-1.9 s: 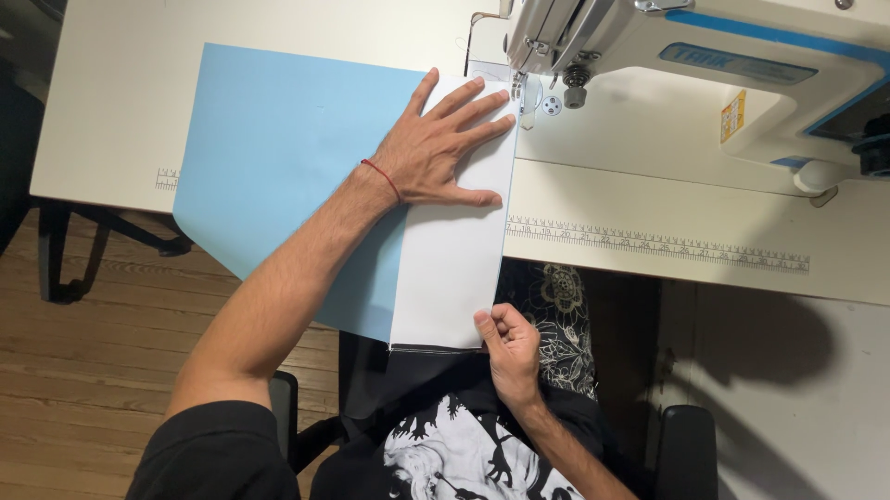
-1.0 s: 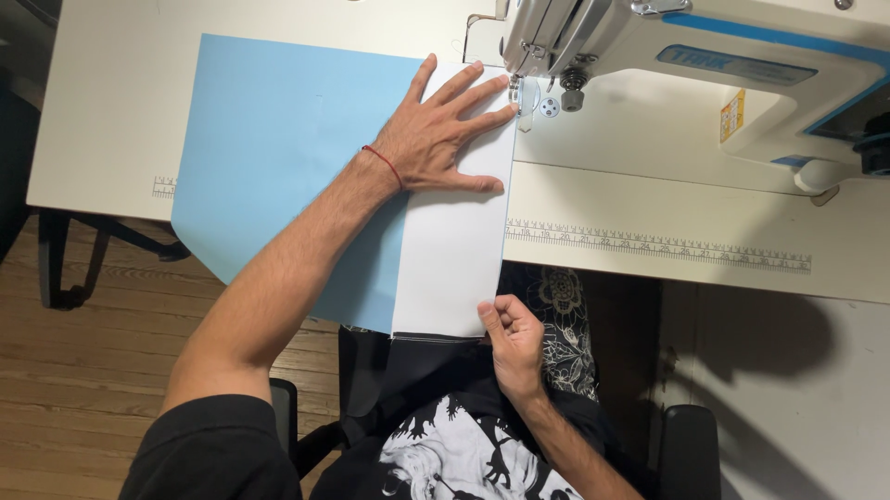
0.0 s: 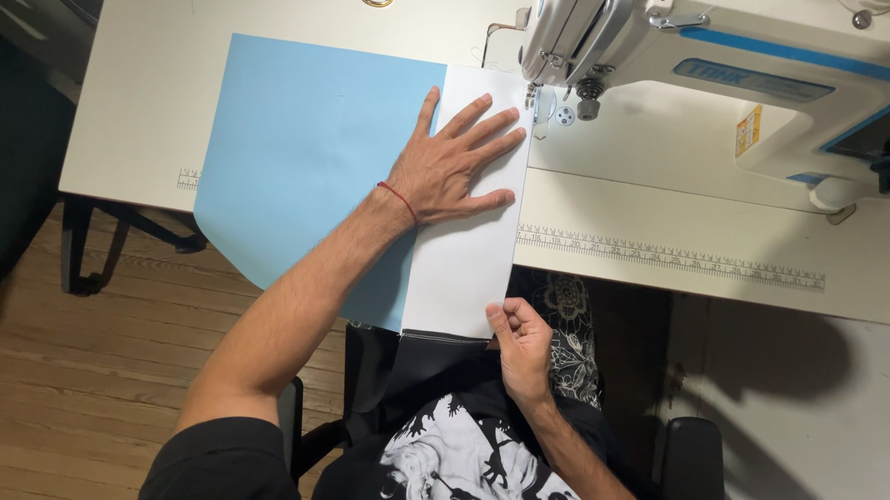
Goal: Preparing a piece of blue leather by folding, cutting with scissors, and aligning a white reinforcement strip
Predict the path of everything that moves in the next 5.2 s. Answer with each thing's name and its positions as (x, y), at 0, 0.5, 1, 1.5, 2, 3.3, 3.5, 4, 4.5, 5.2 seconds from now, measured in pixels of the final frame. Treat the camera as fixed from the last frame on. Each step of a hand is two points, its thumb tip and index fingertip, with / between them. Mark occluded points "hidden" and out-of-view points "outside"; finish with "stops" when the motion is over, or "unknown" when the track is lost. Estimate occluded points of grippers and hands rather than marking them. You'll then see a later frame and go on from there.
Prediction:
light blue leather sheet: (327, 174) (327, 163) (327, 158) (326, 154) (327, 146) (330, 138) (331, 135) (332, 124) stops
white and black strip: (462, 261) (463, 251) (464, 247) (462, 245) (464, 239) (466, 239) (467, 237) (470, 222) (471, 211) (473, 202)
left hand: (512, 198)/(525, 130) (518, 185)/(530, 118) (522, 187)/(530, 120) (511, 196)/(526, 127) (514, 190)/(525, 120) (511, 219)/(525, 141) (511, 216)/(526, 138) (514, 202)/(528, 127) (517, 191)/(529, 117) (505, 227)/(521, 153)
right hand: (492, 307)/(488, 314) (494, 299)/(489, 306) (495, 297)/(491, 300) (494, 301)/(490, 305) (496, 297)/(493, 297) (500, 291)/(498, 291) (501, 290)/(499, 290) (506, 280)/(502, 281) (508, 272)/(504, 273) (487, 281)/(504, 293)

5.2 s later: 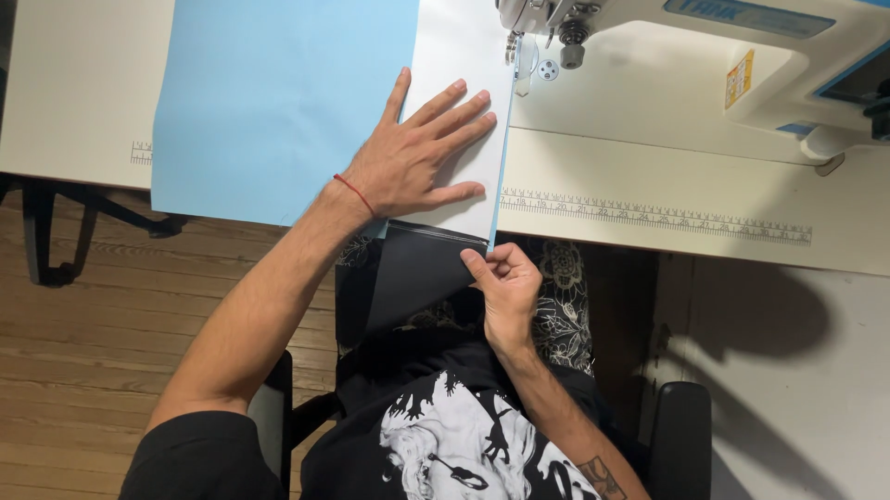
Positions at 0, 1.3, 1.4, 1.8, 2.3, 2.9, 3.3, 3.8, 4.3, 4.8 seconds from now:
light blue leather sheet: (289, 81) (291, 78) (291, 78) (292, 73) (288, 65) (288, 53) (288, 45) (292, 35) (289, 35) (297, 32)
white and black strip: (449, 169) (452, 167) (451, 168) (453, 163) (453, 153) (453, 138) (455, 129) (457, 121) stops
left hand: (483, 194)/(497, 113) (484, 191)/(500, 118) (484, 191)/(501, 117) (486, 190)/(502, 113) (488, 181)/(502, 104) (489, 169)/(500, 91) (491, 161)/(506, 80) (494, 147)/(510, 66) (496, 145)/(505, 64) (486, 166)/(505, 89)
right hand: (468, 252)/(486, 264) (492, 252)/(482, 265) (491, 252)/(481, 263) (491, 249)/(481, 262) (494, 241)/(484, 254) (508, 225)/(524, 258) (485, 175)/(507, 106) (483, 172)/(512, 98) (484, 173)/(505, 112) (487, 170)/(506, 113)

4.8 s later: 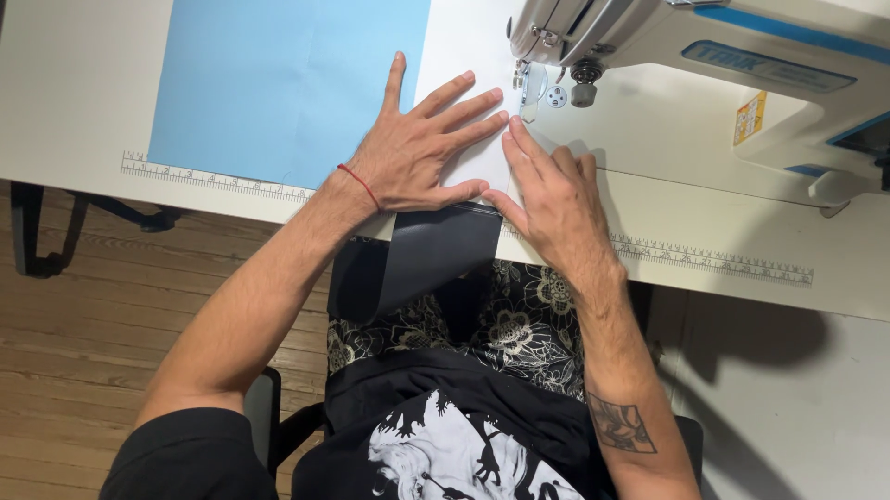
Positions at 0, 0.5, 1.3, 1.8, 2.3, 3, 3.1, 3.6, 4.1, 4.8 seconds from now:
light blue leather sheet: (298, 50) (301, 44) (296, 26) (303, 9) (303, 9) (303, 9) (303, 9) (297, 11) (304, 9) (309, 3)
white and black strip: (463, 135) (463, 128) (463, 110) (470, 103) (470, 103) (466, 107) (464, 108) (464, 108) (466, 110) (474, 96)
left hand: (488, 190)/(511, 112) (491, 186)/(513, 105) (496, 167)/(513, 79) (471, 6)/outside unknown
right hand: (489, 192)/(511, 136) (490, 185)/(514, 129) (493, 165)/(520, 108) (495, 164)/(517, 106) (498, 169)/(521, 114) (487, 226)/(486, 202) (492, 229)/(489, 205) (493, 228)/(499, 199) (494, 223)/(499, 187) (500, 205)/(504, 173)

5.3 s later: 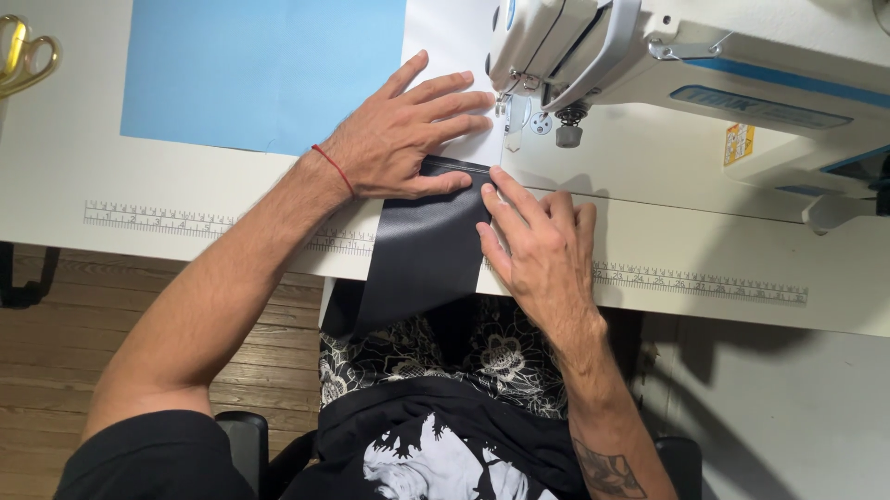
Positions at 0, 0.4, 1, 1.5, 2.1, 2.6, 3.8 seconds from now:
light blue leather sheet: (267, 31) (270, 23) (271, 19) (269, 17) (267, 20) (267, 20) (267, 4)
white and black strip: (449, 111) (451, 103) (449, 103) (449, 100) (449, 99) (448, 97) (449, 79)
left hand: (471, 183)/(485, 124) (473, 175)/(490, 114) (466, 190)/(493, 135) (465, 203)/(491, 152) (459, 209)/(495, 151) (460, 207)/(494, 151) (460, 180)/(495, 124)
right hand: (486, 221)/(489, 189) (489, 213)/(493, 180) (471, 244)/(489, 196) (473, 244)/(492, 197) (473, 243)/(492, 196) (473, 242)/(491, 195) (475, 219)/(492, 171)

